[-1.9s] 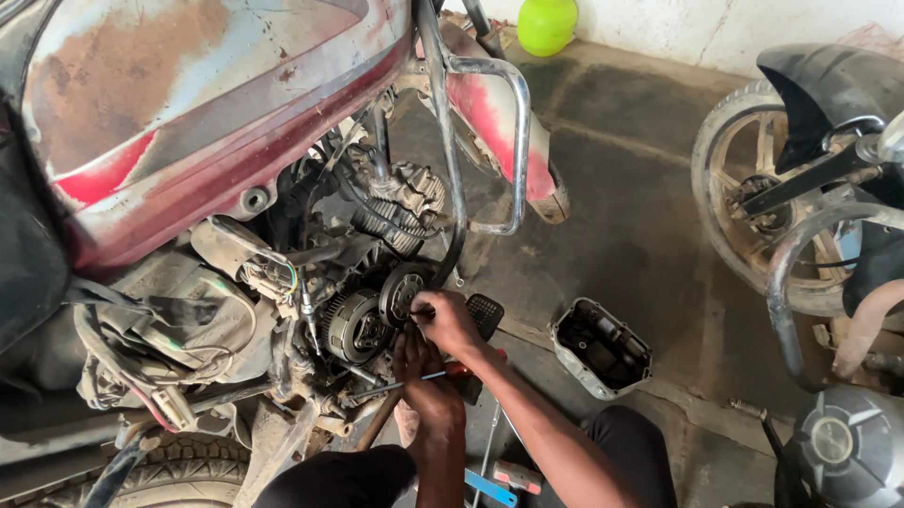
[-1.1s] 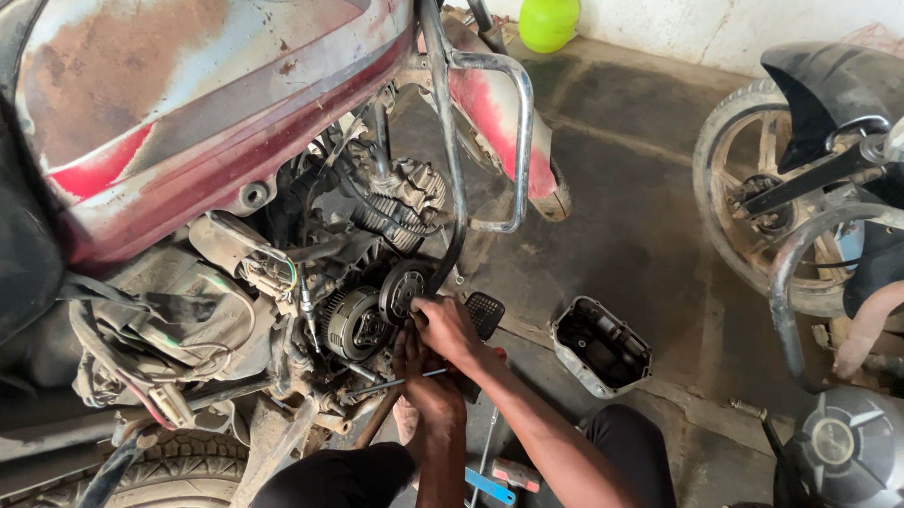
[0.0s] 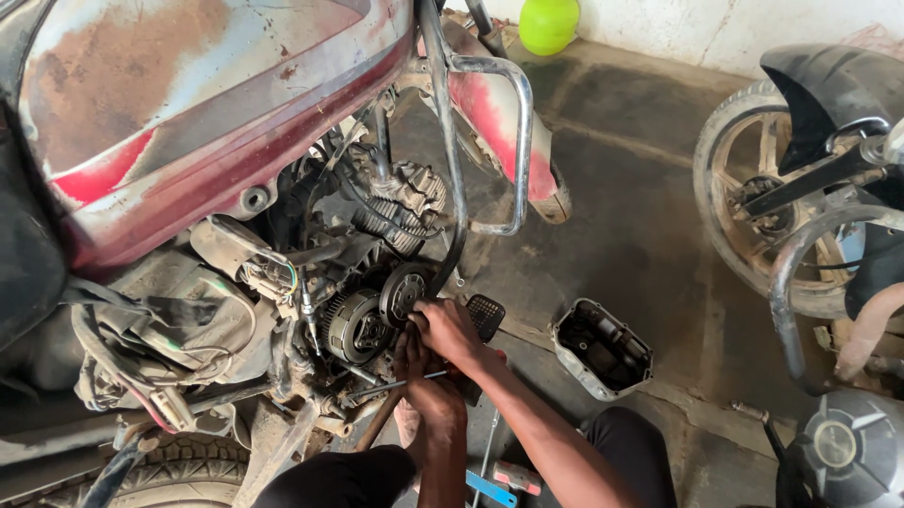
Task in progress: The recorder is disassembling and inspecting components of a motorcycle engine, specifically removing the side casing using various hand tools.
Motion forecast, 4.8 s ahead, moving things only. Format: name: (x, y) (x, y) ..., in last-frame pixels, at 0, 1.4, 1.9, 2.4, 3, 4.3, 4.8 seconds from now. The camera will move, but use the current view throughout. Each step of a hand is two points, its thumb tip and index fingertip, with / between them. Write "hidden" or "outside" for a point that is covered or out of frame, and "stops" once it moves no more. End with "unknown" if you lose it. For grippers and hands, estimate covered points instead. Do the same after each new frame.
red-handled screwdriver: (436, 374) (436, 373) (435, 372) (434, 374) (483, 374) (494, 385) (501, 383)
left hand: (414, 348)/(406, 325) (414, 349)/(406, 327) (414, 350)/(406, 328) (416, 348)/(407, 326) (404, 344)/(425, 318) stops
right hand: (413, 316)/(413, 311) (418, 315)/(417, 307) (411, 318)/(414, 315) (437, 344)/(438, 336) (504, 396)/(496, 376) (521, 406)/(515, 395) (523, 404)/(522, 388)

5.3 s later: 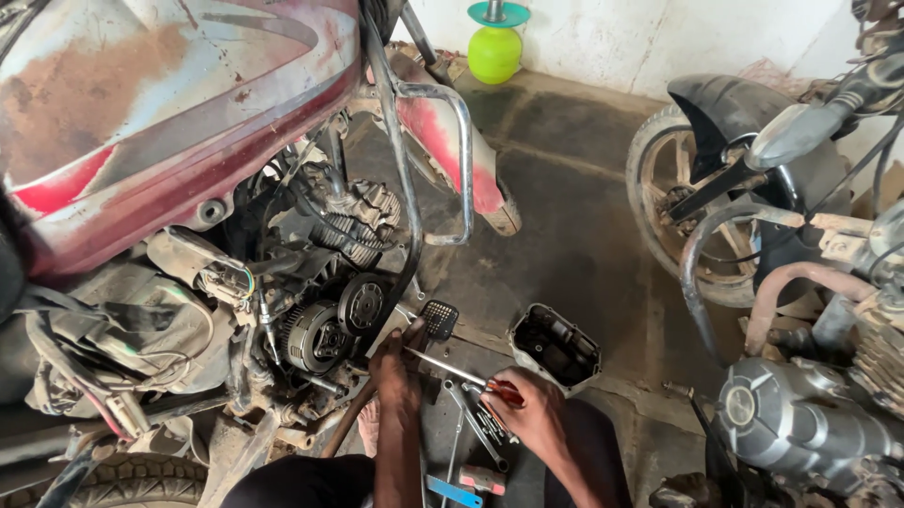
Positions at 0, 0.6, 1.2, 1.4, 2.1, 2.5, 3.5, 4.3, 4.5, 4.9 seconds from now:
red-handled screwdriver: (466, 375) (436, 365) (419, 350) (417, 345) (417, 337) (426, 341) stops
left hand: (395, 331)/(404, 325) (386, 333)/(385, 317) (389, 330)/(374, 308) (387, 329)/(375, 308) (393, 329)/(395, 319) (393, 326)/(393, 322) (393, 329)/(391, 320) (396, 332)/(395, 321) (394, 326)/(392, 325) (398, 334)/(395, 316)
right hand: (485, 395)/(495, 383) (456, 390)/(466, 381) (437, 372)/(449, 365) (436, 368)/(448, 360) (436, 354)/(444, 344) (463, 369)/(468, 341) (486, 355)/(475, 368) (500, 358)/(490, 389) (482, 370)/(486, 352) (490, 352)/(487, 351)

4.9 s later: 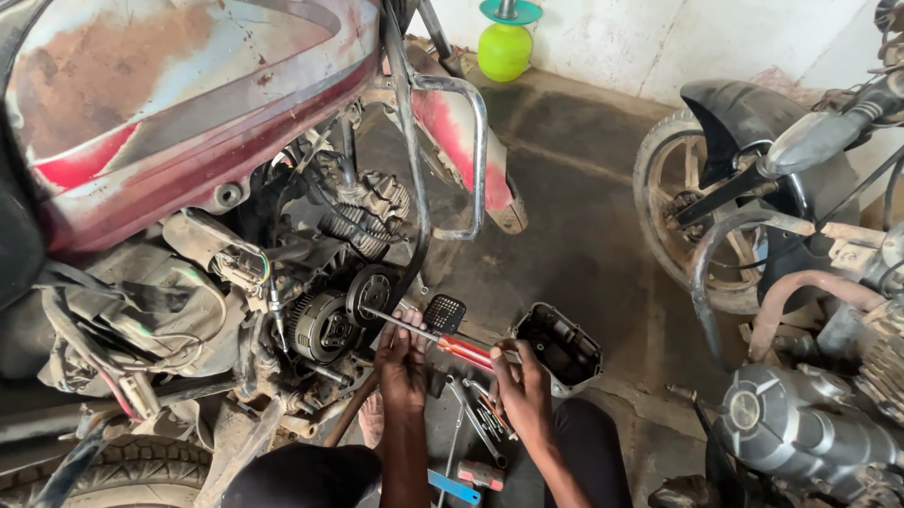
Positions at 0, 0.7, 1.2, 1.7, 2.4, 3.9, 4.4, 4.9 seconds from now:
left hand: (399, 333)/(396, 313) (392, 332)/(391, 313) (388, 329)/(385, 309) (399, 328)/(392, 309) (420, 330)/(402, 309) (410, 324)/(412, 320) (413, 328)/(416, 322) (413, 332)/(419, 321)
right hand: (493, 352)/(489, 351) (462, 362)/(462, 359) (457, 367)/(457, 349) (474, 367)/(476, 341) (479, 373)/(480, 346) (490, 376)/(498, 346) (499, 357)/(498, 359) (507, 357)/(502, 372)

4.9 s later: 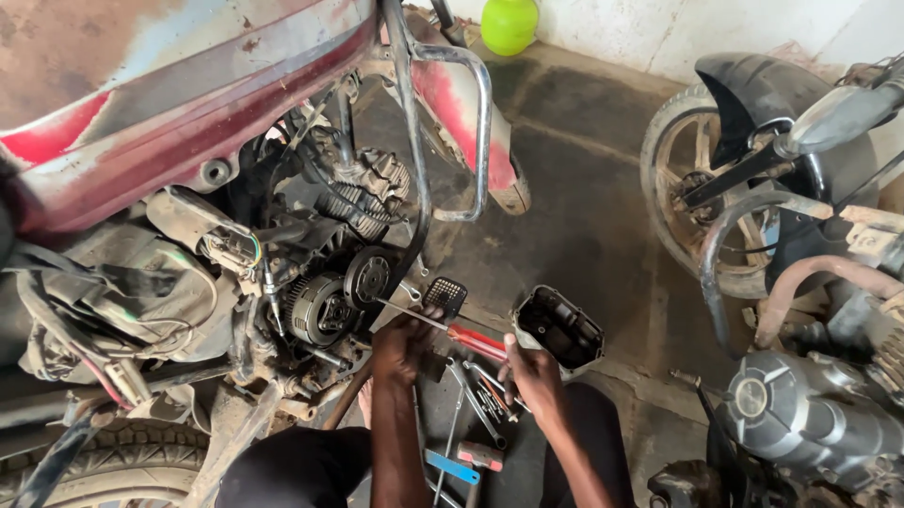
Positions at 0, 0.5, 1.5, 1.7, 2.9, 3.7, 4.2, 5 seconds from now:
red-handled screwdriver: (445, 329) (444, 329) (441, 328) (440, 326) (453, 308) (454, 306) (454, 304) (452, 299)
left hand: (413, 319)/(419, 308) (410, 321)/(414, 308) (409, 312)/(405, 314) (408, 313)/(405, 313) (438, 317)/(426, 292) (440, 319)/(430, 293) (441, 317)/(431, 298) (441, 293)/(436, 296)
right hand: (508, 346)/(503, 362) (502, 347)/(500, 369) (490, 348)/(498, 360) (477, 354)/(485, 332) (491, 341)/(494, 322) (494, 335)/(493, 313) (497, 335)/(494, 312) (497, 329)/(510, 304)

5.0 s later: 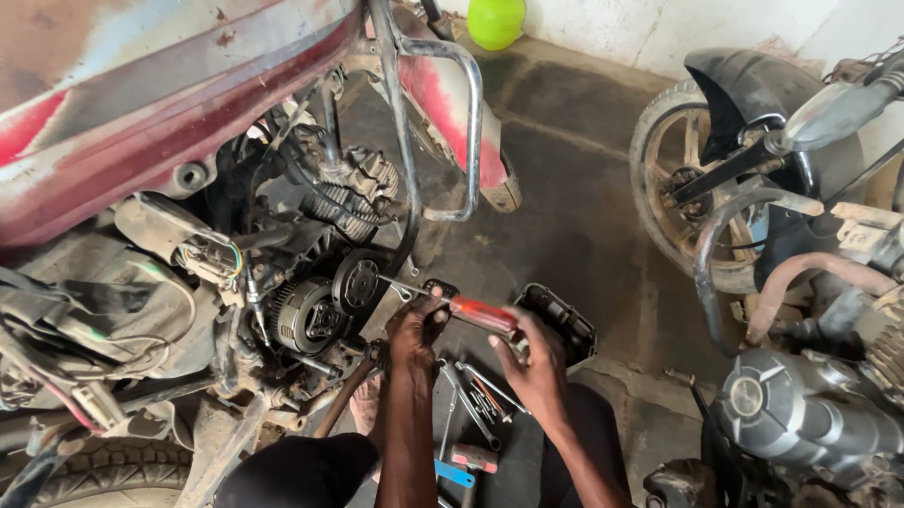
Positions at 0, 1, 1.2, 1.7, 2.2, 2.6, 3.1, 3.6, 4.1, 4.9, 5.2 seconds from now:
red-handled screwdriver: (448, 302) (449, 305) (444, 305) (450, 298) (450, 298) (447, 308) (452, 310) (454, 298) (447, 308) (440, 346) (438, 341)
left hand: (436, 295)/(431, 298) (431, 298)/(430, 292) (429, 293)/(423, 296) (428, 293)/(427, 292) (426, 294)/(426, 291) (422, 298)/(424, 296) (336, 268)/(329, 252) (357, 257)/(355, 246) (352, 265)/(352, 249) (392, 320)/(385, 311) (391, 320)/(383, 310)
right hand: (494, 333)/(508, 307) (510, 328)/(506, 344) (497, 339)/(506, 316) (504, 320)/(505, 327) (502, 323)/(504, 311) (485, 322)/(492, 316) (472, 329)/(469, 306) (470, 320)/(469, 298) (463, 322)/(463, 318) (460, 371)/(459, 349) (459, 368)/(458, 345)

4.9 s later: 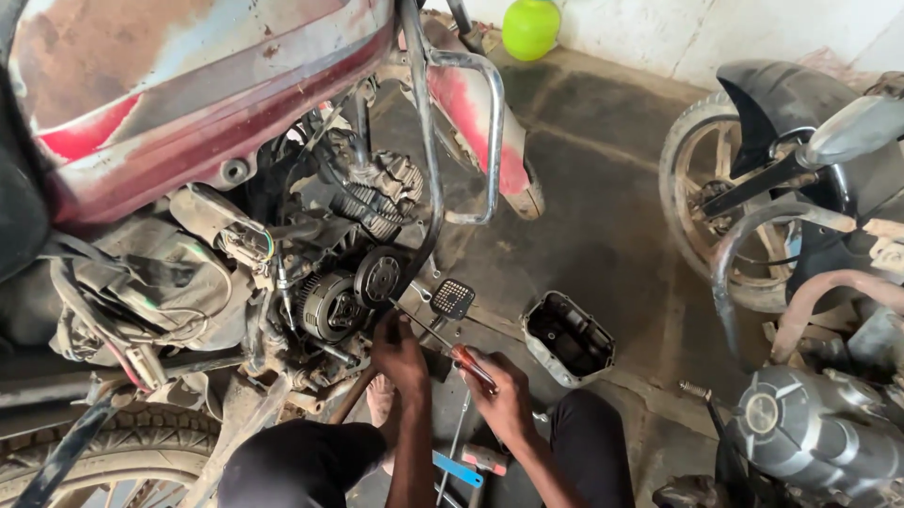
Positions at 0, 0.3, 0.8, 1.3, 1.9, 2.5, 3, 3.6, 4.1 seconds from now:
red-handled screwdriver: (446, 346) (444, 341) (443, 328) (440, 327) (442, 332) (446, 326) (440, 343) (427, 337) (426, 335)
left hand: (402, 320)/(396, 311) (401, 320)/(394, 310) (409, 318)/(407, 315) (408, 314)/(406, 307) (399, 324)/(352, 315) (407, 331)/(368, 313) stops
right hand: (464, 371)/(464, 350) (464, 368)/(464, 345) (462, 351)/(463, 328) (459, 347)/(458, 330) (459, 356)/(463, 331) (460, 345)/(463, 332) (457, 367)/(463, 346) (447, 364)/(447, 336) (447, 361)/(444, 334)

